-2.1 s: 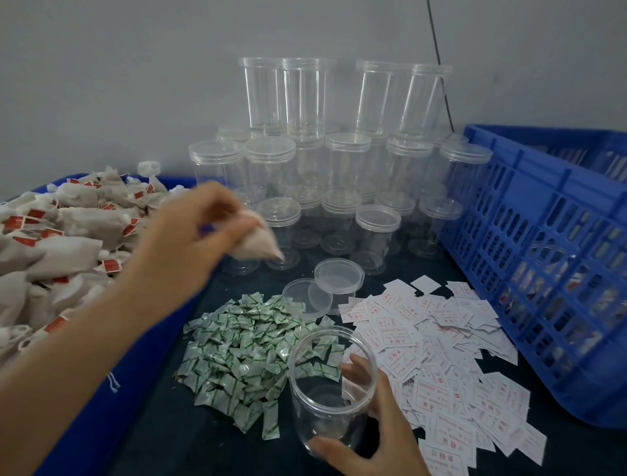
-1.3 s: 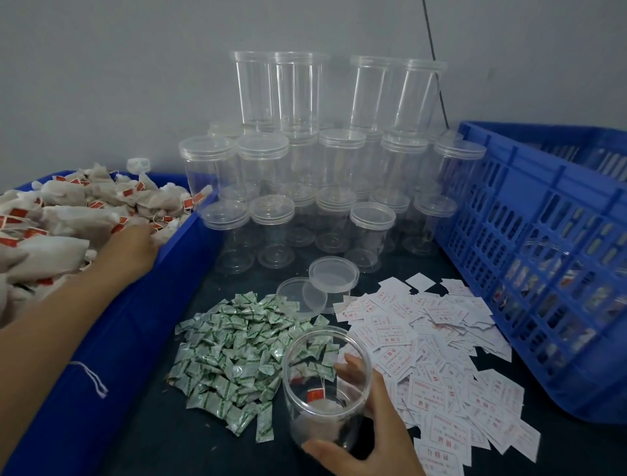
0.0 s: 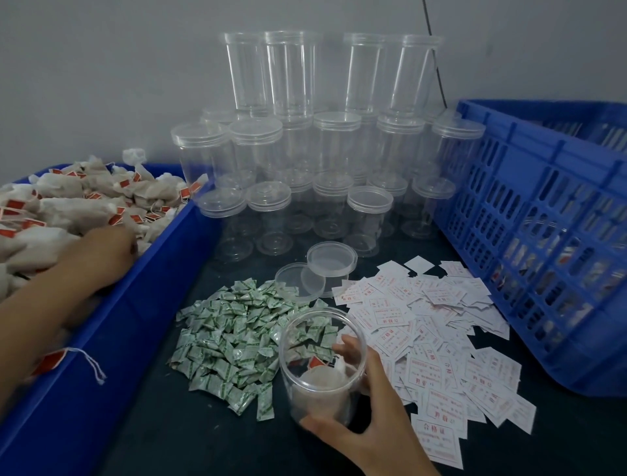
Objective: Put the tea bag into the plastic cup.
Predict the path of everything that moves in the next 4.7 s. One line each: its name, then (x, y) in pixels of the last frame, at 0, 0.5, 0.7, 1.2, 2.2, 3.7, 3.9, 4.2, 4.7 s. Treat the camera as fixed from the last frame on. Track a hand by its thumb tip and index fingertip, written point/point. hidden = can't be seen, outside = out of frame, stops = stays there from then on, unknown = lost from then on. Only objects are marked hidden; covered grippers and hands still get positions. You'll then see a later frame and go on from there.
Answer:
white tea bag with red tag: hidden hidden (141, 199) (326, 285) (315, 361) (316, 363) (316, 363) (315, 364) hidden
white tea bag with red tag: hidden hidden hidden hidden hidden hidden (159, 213) (257, 262) (317, 350)
left hand: (128, 251)/(130, 253) (134, 234)/(125, 227) (131, 185)/(123, 188) (324, 273)/(315, 262) (183, 215)/(192, 203) unknown

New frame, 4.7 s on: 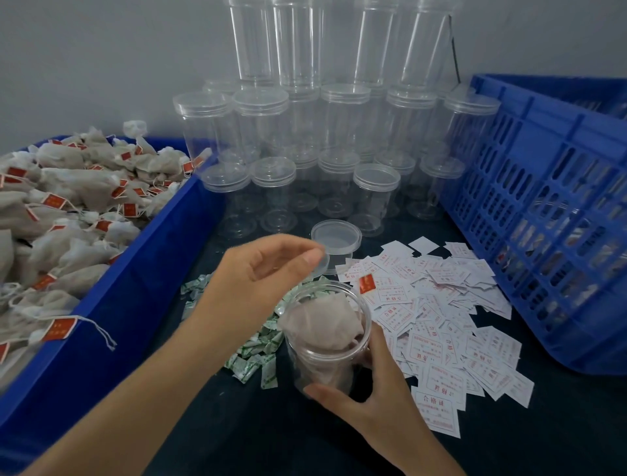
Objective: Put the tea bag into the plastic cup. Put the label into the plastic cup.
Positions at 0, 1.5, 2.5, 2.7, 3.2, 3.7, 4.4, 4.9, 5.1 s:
clear plastic cup: (326, 343) (324, 353) (329, 352) (328, 355) (329, 347) (598, 83) outside hidden hidden
white tea bag with red tag: (321, 322) (315, 339) (316, 345) (310, 342) (315, 338) hidden hidden hidden hidden
white paper label with red print: hidden hidden (360, 300) (336, 351) hidden hidden hidden hidden hidden
left hand: (320, 261)/(329, 251) (316, 290)/(342, 302) (363, 390)/(334, 300) (361, 392)/(331, 299) (363, 417)/(328, 296) outside/(528, 16) (581, 188)/outside (584, 191)/outside (584, 194)/outside
right hand: (302, 395)/(339, 308) (337, 281)/(337, 272) (350, 345)/(337, 276) (336, 372)/(308, 302) (312, 378)/(310, 273) outside outside outside outside

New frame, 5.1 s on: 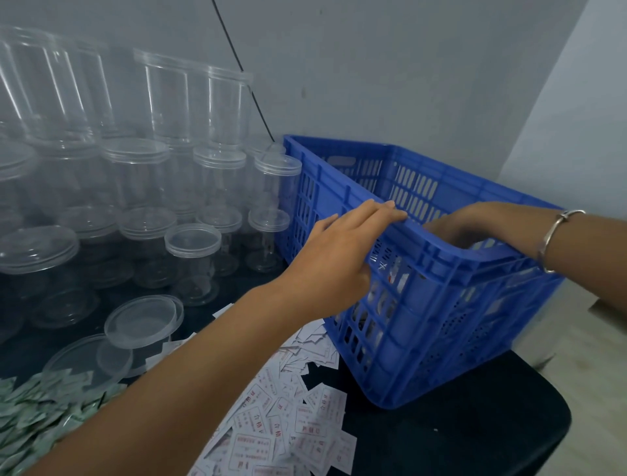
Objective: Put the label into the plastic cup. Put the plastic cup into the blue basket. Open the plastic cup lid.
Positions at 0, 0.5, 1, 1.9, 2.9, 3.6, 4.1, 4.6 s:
clear plastic cup: (194, 267) (194, 267) (194, 267) (184, 257) outside outside outside outside
clear round plastic lid: (193, 239) (193, 239) (193, 239) (190, 224) outside outside outside outside
left hand: (351, 259)/(403, 209) (351, 260)/(405, 207) (252, 333)/(285, 302) (80, 432)/(97, 408) outside/(144, 467) outside/(143, 467) outside/(145, 464) outside
right hand: (414, 270)/(409, 261) (447, 253)/(449, 248) (362, 174)/(356, 177) (160, 243)/(201, 220) outside outside outside outside

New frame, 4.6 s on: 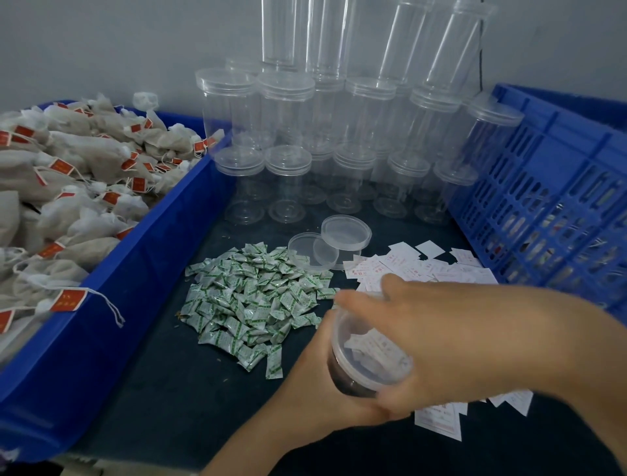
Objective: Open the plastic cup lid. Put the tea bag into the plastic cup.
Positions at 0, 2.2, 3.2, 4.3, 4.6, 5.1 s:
clear plastic cup: (366, 367) (347, 349) (340, 341) (331, 355) stops
clear round plastic lid: (375, 345) (424, 238) (398, 247) stops
left hand: (394, 415)/(381, 322) (343, 363)/(345, 312) (339, 338)/(342, 301) (173, 195)/(193, 184) (157, 196)/(165, 204) (204, 126)/(181, 122)
right hand: (388, 400)/(331, 333) (403, 263)/(399, 211) (320, 350)/(343, 282) (282, 419)/(328, 324) (286, 412)/(329, 324) (288, 416)/(330, 323)

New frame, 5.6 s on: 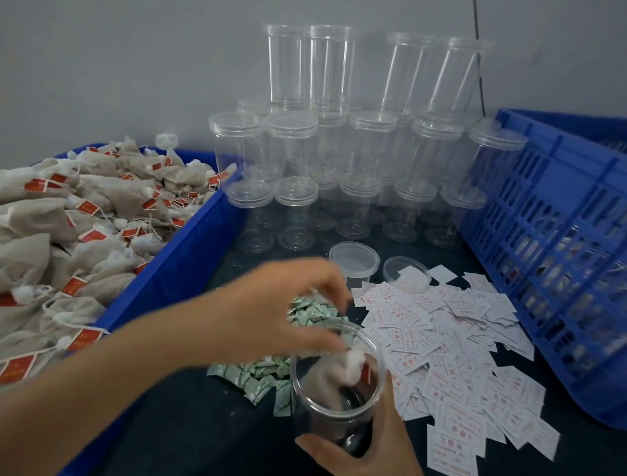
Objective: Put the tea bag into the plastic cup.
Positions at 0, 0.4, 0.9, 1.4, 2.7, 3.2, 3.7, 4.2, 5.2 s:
white tea bag with red tag: (333, 378) (330, 405) (332, 405) hidden hidden hidden hidden hidden hidden
white tea bag with red tag: hidden hidden (181, 172) (333, 412) (333, 413) (328, 419) (326, 419) hidden hidden
white tea bag with red tag: hidden hidden hidden hidden (167, 204) (351, 384) stops
white tea bag with red tag: hidden hidden hidden hidden hidden hidden hidden (280, 260) (324, 381)
left hand: (341, 325)/(344, 302) (156, 240)/(158, 234) (180, 159)/(190, 168) (323, 284)/(329, 272) (154, 205)/(150, 194) (295, 257)/(307, 251) (133, 256)/(134, 237) (307, 221)/(307, 213) (120, 252)/(113, 236)
right hand: (296, 455)/(330, 357) (296, 464)/(339, 354) (293, 459)/(341, 352) (293, 453)/(337, 350) (295, 452)/(343, 351) (296, 451)/(345, 344) (296, 456)/(343, 344) (296, 449)/(344, 343) (295, 454)/(341, 352)

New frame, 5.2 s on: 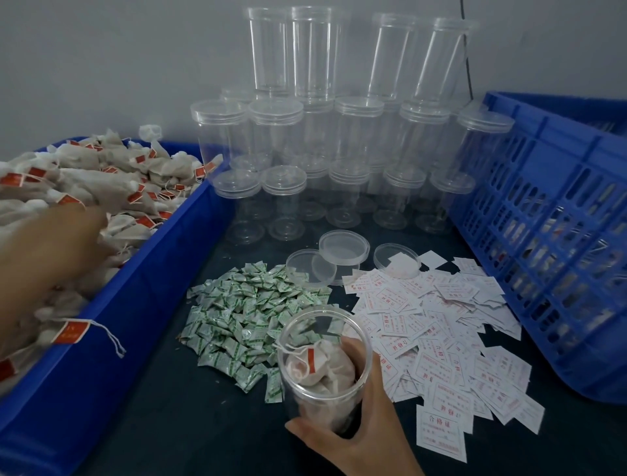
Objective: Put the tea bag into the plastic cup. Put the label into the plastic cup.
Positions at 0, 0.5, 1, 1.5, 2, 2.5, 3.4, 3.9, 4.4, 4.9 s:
white tea bag with red tag: hidden hidden (159, 188) (322, 343) (328, 369) (317, 366) (318, 367) (317, 366) (316, 367) (306, 365)
white paper label with red print: hidden hidden hidden hidden hidden hidden hidden hidden (393, 257) (328, 372)
right hand: (286, 438)/(330, 338) (285, 439)/(333, 339) (285, 435)/(331, 335) (286, 430)/(332, 328) (292, 457)/(319, 335) (333, 315)/(334, 307) (397, 276)/(399, 274) (389, 292)/(405, 288) (394, 259)/(395, 252) (305, 344)/(311, 326)

